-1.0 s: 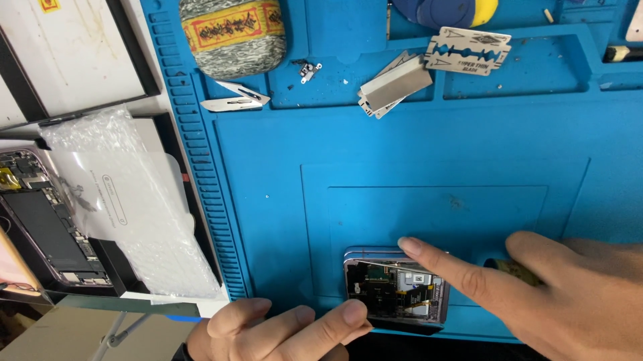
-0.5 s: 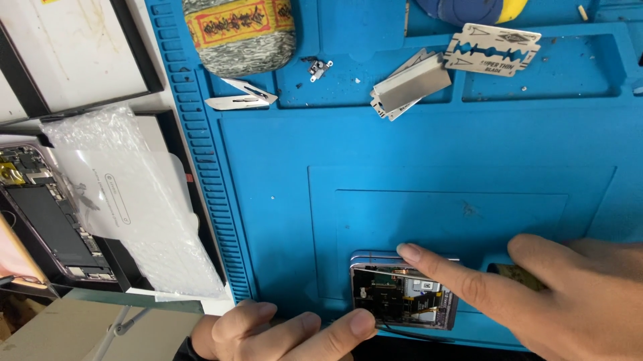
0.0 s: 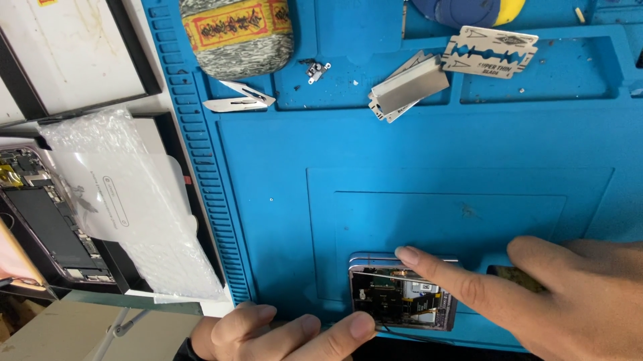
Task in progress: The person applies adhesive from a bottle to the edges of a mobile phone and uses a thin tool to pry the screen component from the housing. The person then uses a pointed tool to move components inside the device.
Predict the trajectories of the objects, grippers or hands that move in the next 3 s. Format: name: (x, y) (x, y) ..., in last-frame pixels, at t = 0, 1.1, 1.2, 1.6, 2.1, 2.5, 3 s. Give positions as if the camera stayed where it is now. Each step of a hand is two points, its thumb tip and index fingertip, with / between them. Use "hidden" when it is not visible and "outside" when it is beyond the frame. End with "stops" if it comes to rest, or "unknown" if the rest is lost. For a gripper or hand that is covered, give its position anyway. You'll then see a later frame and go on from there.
adhesive bottle with needle tip: (516, 279) (517, 290) (517, 292) (525, 293) (541, 277) (538, 229) (532, 212)
left hand: outside/(364, 322) outside/(360, 322) outside/(360, 322) (370, 343)/(360, 320) (366, 331)/(369, 324) (348, 338)/(359, 329) outside/(383, 332)
right hand: outside/(416, 268) (468, 315)/(415, 276) (472, 314)/(416, 278) (500, 282)/(417, 268) (547, 230)/(481, 252) (523, 215)/(538, 206) (518, 187)/(540, 195)

